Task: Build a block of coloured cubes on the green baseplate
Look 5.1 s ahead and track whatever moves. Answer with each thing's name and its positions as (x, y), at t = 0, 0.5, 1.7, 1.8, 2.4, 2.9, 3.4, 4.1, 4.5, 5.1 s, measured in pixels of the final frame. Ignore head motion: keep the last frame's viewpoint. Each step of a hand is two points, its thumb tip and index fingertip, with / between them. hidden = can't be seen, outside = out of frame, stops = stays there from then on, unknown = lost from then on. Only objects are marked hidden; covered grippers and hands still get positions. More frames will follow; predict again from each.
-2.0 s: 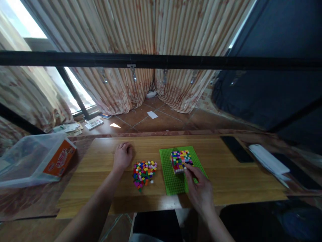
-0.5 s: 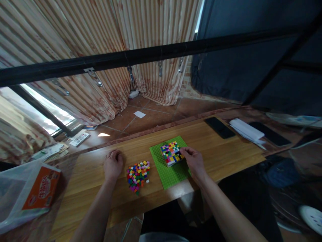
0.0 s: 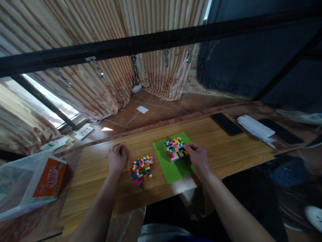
small dark cube: (184, 147) (176, 151) (188, 149) (187, 148) (186, 146) (185, 142) (182, 142) hidden hidden hidden
right hand: (184, 145)/(183, 147) (177, 154)/(176, 155) (189, 148)/(187, 147) (188, 147)/(187, 146) (185, 145)/(184, 144) (186, 141)/(184, 142) (182, 142)/(182, 142) (164, 162)/(160, 160) (151, 160)/(147, 160) (148, 157)/(147, 160)

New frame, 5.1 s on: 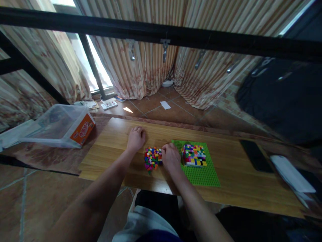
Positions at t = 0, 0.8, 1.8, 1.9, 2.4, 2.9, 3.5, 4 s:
small white cube: hidden (192, 159) (187, 158) (186, 158) (186, 159) hidden hidden hidden
small green cube: (150, 172) (150, 172) (150, 172) (150, 172) (150, 172) (150, 172) (158, 170) (165, 168)
right hand: (164, 149)/(161, 152) (195, 162)/(191, 157) (188, 158)/(187, 159) (188, 158)/(186, 159) (188, 157)/(186, 160) (192, 164)/(190, 162) (148, 173)/(149, 173) (167, 171)/(164, 170)

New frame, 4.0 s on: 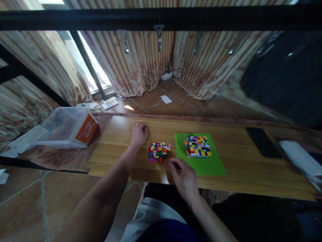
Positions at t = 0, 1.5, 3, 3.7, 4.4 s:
small green cube: (170, 161) (195, 144) hidden hidden hidden
right hand: (172, 164)/(169, 162) (197, 147)/(193, 144) (159, 161)/(162, 163) (200, 154)/(196, 152) (196, 149)/(194, 149)

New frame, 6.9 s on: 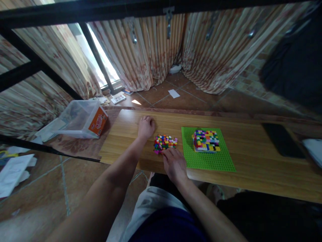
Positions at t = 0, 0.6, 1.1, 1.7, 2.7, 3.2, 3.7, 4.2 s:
small pink cube: hidden hidden (174, 149) (170, 147) (207, 147) (203, 140) (203, 140) (203, 142)
right hand: (163, 155)/(159, 154) (158, 151)/(153, 152) (175, 150)/(171, 148) (173, 150)/(169, 148) (210, 148)/(203, 145) (208, 141)/(201, 140) (205, 142)/(201, 140) (205, 144)/(201, 142)

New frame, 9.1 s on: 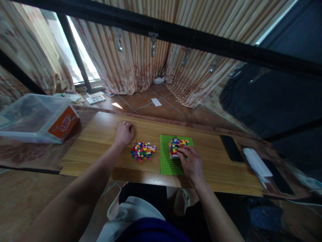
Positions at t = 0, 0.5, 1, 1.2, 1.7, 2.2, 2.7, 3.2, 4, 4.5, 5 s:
right hand: (178, 152)/(176, 151) (178, 152)/(177, 152) (179, 149)/(176, 149) (180, 149)/(177, 148) (180, 148)/(179, 146) (162, 160)/(160, 160) (150, 160)/(147, 161) (175, 161)/(172, 161) (181, 150)/(177, 149) (182, 148)/(179, 148) (182, 147)/(182, 146)

